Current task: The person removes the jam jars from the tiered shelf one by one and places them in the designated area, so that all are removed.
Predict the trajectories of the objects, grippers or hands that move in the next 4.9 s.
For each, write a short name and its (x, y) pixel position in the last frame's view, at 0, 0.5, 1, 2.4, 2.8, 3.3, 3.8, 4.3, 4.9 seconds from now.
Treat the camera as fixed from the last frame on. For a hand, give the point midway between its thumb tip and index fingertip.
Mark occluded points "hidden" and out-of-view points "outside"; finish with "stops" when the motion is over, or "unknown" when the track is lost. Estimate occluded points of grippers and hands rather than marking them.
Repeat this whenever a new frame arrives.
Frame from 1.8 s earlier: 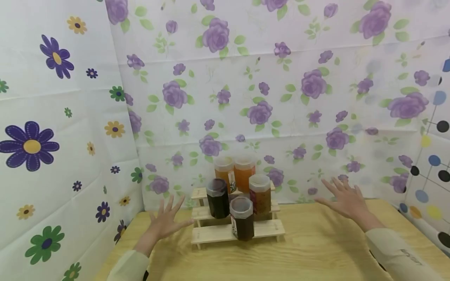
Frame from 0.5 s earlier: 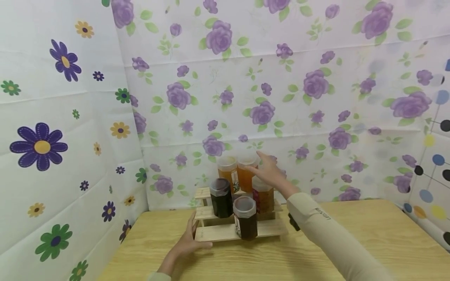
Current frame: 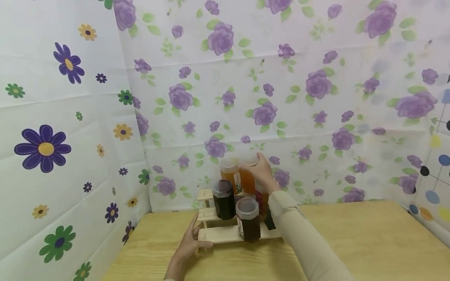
orange jam jar: (248, 176) (248, 177) (248, 177) (318, 175) (318, 194) (319, 200) stops
right hand: (245, 158) (245, 160) (245, 161) (315, 157) (314, 178) (315, 185) (316, 186) (314, 178) (247, 157)

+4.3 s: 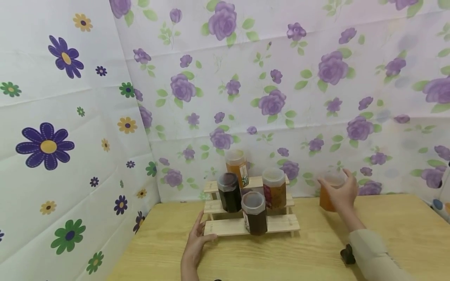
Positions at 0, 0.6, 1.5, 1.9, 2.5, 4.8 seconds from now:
amber jam jar with white label: (237, 167) (237, 167) (237, 167) (240, 168) (247, 166) (361, 190)
right hand: (325, 171) (253, 150) (230, 159) (233, 158) (239, 152) (358, 175)

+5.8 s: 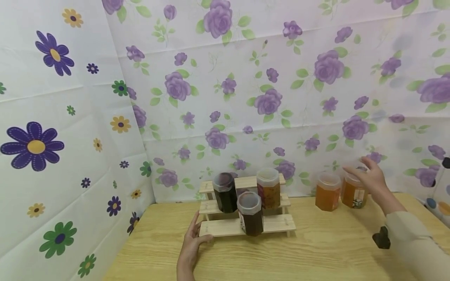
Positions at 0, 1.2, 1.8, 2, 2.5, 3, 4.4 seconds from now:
brown jam jar with red label: (269, 189) (269, 189) (275, 189) (287, 188) (322, 194) (336, 209) (337, 208)
right hand: (348, 161) (263, 178) (269, 176) (281, 175) (317, 179) (330, 196) (291, 176)

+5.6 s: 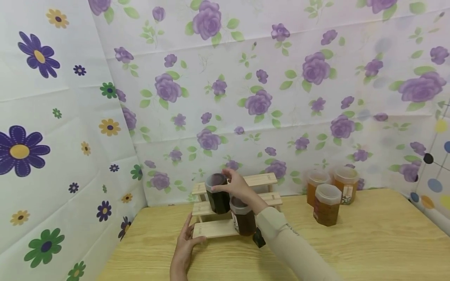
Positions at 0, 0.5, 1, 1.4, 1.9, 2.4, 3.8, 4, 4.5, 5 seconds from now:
black jam jar: (219, 194) (218, 193) (221, 191) (241, 171) (315, 153) (362, 181) (355, 201) stops
right hand: (215, 176) (212, 180) (215, 175) (237, 158) (311, 137) (356, 163) (344, 164) (318, 171) (252, 196) (235, 200)

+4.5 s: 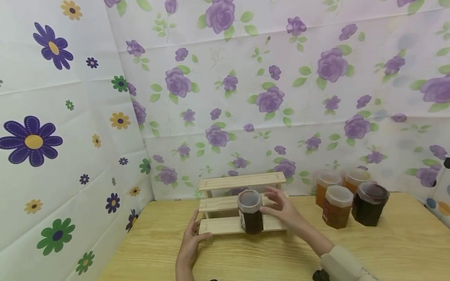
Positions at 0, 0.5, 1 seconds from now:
dark red jam jar with pale lid: (251, 212) (252, 212) (267, 213)
right hand: (261, 195) (243, 198) (258, 199)

